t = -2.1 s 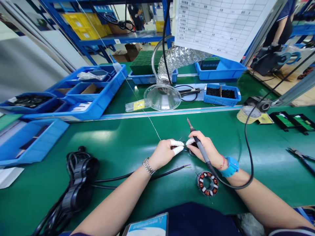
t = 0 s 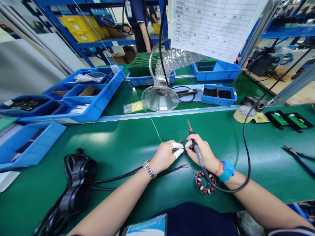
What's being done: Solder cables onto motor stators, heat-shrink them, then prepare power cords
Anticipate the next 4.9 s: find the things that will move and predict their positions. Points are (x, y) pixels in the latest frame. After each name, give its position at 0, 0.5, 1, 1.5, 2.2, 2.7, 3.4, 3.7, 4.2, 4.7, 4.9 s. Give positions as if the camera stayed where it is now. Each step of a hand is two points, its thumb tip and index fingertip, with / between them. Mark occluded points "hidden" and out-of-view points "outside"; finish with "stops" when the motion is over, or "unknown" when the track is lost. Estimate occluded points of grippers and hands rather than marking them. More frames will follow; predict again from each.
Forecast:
soldering iron: (197, 151) (201, 148) (227, 181) (218, 180) (215, 180) (213, 181) (213, 180) (215, 172) (213, 199) stops
copper-wound motor stator: (190, 145) (190, 142) (177, 124) stops
copper-wound motor stator: (205, 182) (205, 182) (205, 183) (203, 177) (202, 175) (201, 174) (202, 173) (203, 168) (195, 178) stops
bundled black power cable: (117, 179) (114, 181) (124, 172) stops
bundled black power cable: (107, 189) (107, 189) (107, 189) (108, 201) (114, 205) (119, 204) (120, 202) (112, 195) (101, 205) (87, 218) (88, 219)
thin silver solder wire: (145, 110) (140, 109) (145, 101) (152, 114) (154, 118) (148, 123) (148, 124) (140, 116) (134, 115) (125, 117) (124, 116)
left hand: (182, 150)/(185, 150) (175, 144)/(180, 143) (165, 158)/(171, 147) (189, 168)/(185, 174) (196, 171)/(189, 174) (195, 173)/(190, 177) (194, 180)/(192, 182) (174, 173)/(175, 170) (168, 193)/(171, 187) (173, 191)/(177, 188) (179, 197)/(178, 198)
right hand: (188, 149)/(186, 141) (194, 148)/(191, 136) (214, 193)/(213, 170) (207, 189)/(207, 169) (204, 187)/(206, 168) (201, 185)/(205, 169) (201, 183)/(205, 168) (203, 177)/(207, 161) (194, 195)/(195, 185) (187, 193)/(194, 182) (186, 193)/(195, 179)

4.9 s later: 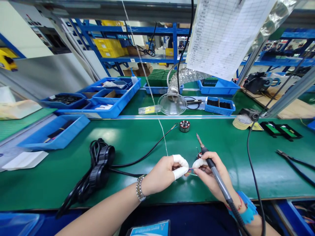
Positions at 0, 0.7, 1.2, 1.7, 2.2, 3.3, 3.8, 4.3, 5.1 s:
soldering iron: (215, 172) (213, 173) (214, 171) (213, 169) (207, 172) (229, 159) (226, 158) stops
bundled black power cable: (127, 174) (127, 174) (128, 173) (127, 174) (129, 174) (136, 164) stops
thin silver solder wire: (156, 108) (151, 109) (153, 109) (158, 108) (155, 109) (164, 115) stops
left hand: (190, 170)/(189, 172) (192, 173)/(191, 177) (190, 167)/(190, 171) (188, 167)/(186, 172) (188, 166)/(189, 171) (187, 152)/(185, 155) stops
right hand: (195, 169)/(202, 159) (194, 170)/(200, 161) (195, 167)/(202, 157) (198, 168)/(200, 159) (195, 167)/(194, 161) (216, 155)/(210, 151) (213, 155)/(208, 154) stops

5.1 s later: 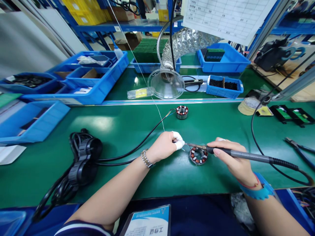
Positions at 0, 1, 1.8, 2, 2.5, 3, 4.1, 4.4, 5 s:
soldering iron: (230, 153) (203, 162) (211, 154) (211, 153) (209, 153) (215, 157) (205, 160) (233, 176) (238, 174)
bundled black power cable: (117, 165) (115, 166) (107, 170) (109, 171) (110, 170) (109, 170) (112, 171) (114, 170) (115, 171)
thin silver solder wire: (154, 102) (147, 102) (135, 103) (144, 101) (140, 100) (143, 101) (147, 103) (150, 104) (151, 105)
left hand: (183, 145)/(182, 148) (185, 144)/(182, 150) (172, 146)/(171, 151) (181, 148)/(183, 148) (184, 153)/(188, 151) (186, 149)/(184, 155) (185, 154)/(183, 158) stops
right hand: (214, 149)/(208, 147) (191, 153)/(187, 148) (192, 149)/(198, 137) (191, 150)/(197, 137) (190, 150)/(197, 136) (194, 153)/(198, 141) (192, 155)/(192, 143) (212, 165)/(207, 155) (218, 169)/(212, 163)

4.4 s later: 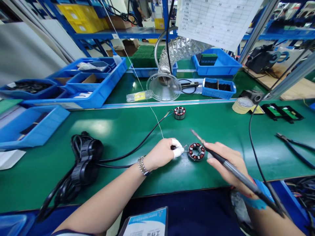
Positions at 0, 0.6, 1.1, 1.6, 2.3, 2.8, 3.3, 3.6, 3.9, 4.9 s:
soldering iron: (227, 165) (231, 164) (231, 164) (231, 163) (233, 161) (199, 162) (206, 160) (207, 160) (210, 162) (203, 155)
thin silver solder wire: (149, 105) (150, 105) (150, 105) (150, 105) (150, 105) (141, 106) (135, 105) (146, 104) (142, 104) (145, 102)
left hand: (184, 151)/(182, 155) (183, 152)/(182, 155) (183, 151)/(182, 155) (184, 151)/(182, 154) (184, 150)/(183, 154) (186, 150)/(184, 156) (174, 150)/(177, 153) (186, 157)/(187, 159) (187, 159)/(188, 161) (185, 152)/(186, 155)
right hand: (209, 158)/(203, 148) (214, 161)/(208, 156) (213, 161)/(207, 156) (213, 160)/(207, 156) (214, 157)/(210, 148) (191, 157)/(185, 150) (191, 158)/(194, 144) (190, 158)/(194, 145) (192, 159)/(193, 152) (191, 153)/(189, 139)

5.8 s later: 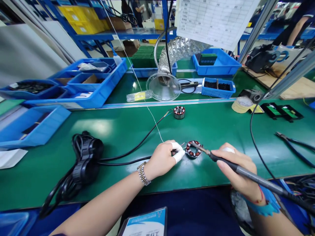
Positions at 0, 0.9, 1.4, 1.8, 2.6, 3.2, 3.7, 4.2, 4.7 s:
soldering iron: (236, 168) (232, 169) (234, 169) (233, 169) (242, 167) (270, 116) (283, 106) (269, 100) (269, 100)
copper-wound motor stator: (193, 149) (193, 149) (193, 149) (193, 149) (193, 149) (193, 149) (193, 149) (193, 149) (203, 159)
bundled black power cable: (119, 164) (121, 164) (121, 164) (122, 163) (121, 163) (123, 164) (148, 156) (148, 156) (104, 163)
thin silver solder wire: (147, 105) (147, 106) (147, 106) (147, 106) (147, 107) (144, 96) (136, 77) (136, 77) (139, 95)
left hand: (182, 153)/(182, 157) (182, 154)/(182, 158) (182, 154)/(182, 158) (182, 154)/(183, 158) (182, 153)/(182, 158) (183, 153)/(183, 158) (152, 137)/(153, 133) (161, 152)/(166, 141) (170, 144)/(171, 149)
right hand: (218, 163)/(212, 153) (214, 165)/(207, 159) (216, 166)/(209, 160) (216, 166)/(209, 160) (226, 164)/(219, 155) (254, 110)/(254, 105) (269, 102)/(271, 101) (239, 113)/(242, 109) (200, 146)/(201, 160)

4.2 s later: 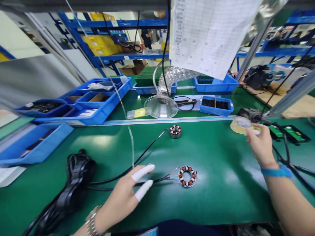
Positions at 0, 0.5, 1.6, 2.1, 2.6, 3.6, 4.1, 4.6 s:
copper-wound motor stator: (187, 176) (193, 191) (196, 188) (195, 190) stops
bundled black power cable: (106, 189) (83, 200) (98, 202) (103, 197) (107, 196) stops
thin silver solder wire: (125, 113) (126, 126) (121, 136) (132, 129) (136, 127) stops
left hand: (149, 181)/(155, 168) (159, 172)/(161, 177) (166, 195)/(170, 192) (176, 184)/(174, 189) (180, 183)/(182, 184) (180, 181)/(184, 180) stops
right hand: (234, 137)/(237, 131) (190, 176)/(192, 191) (198, 202)/(196, 186) (188, 181)/(183, 180) (186, 179)/(183, 179) stops

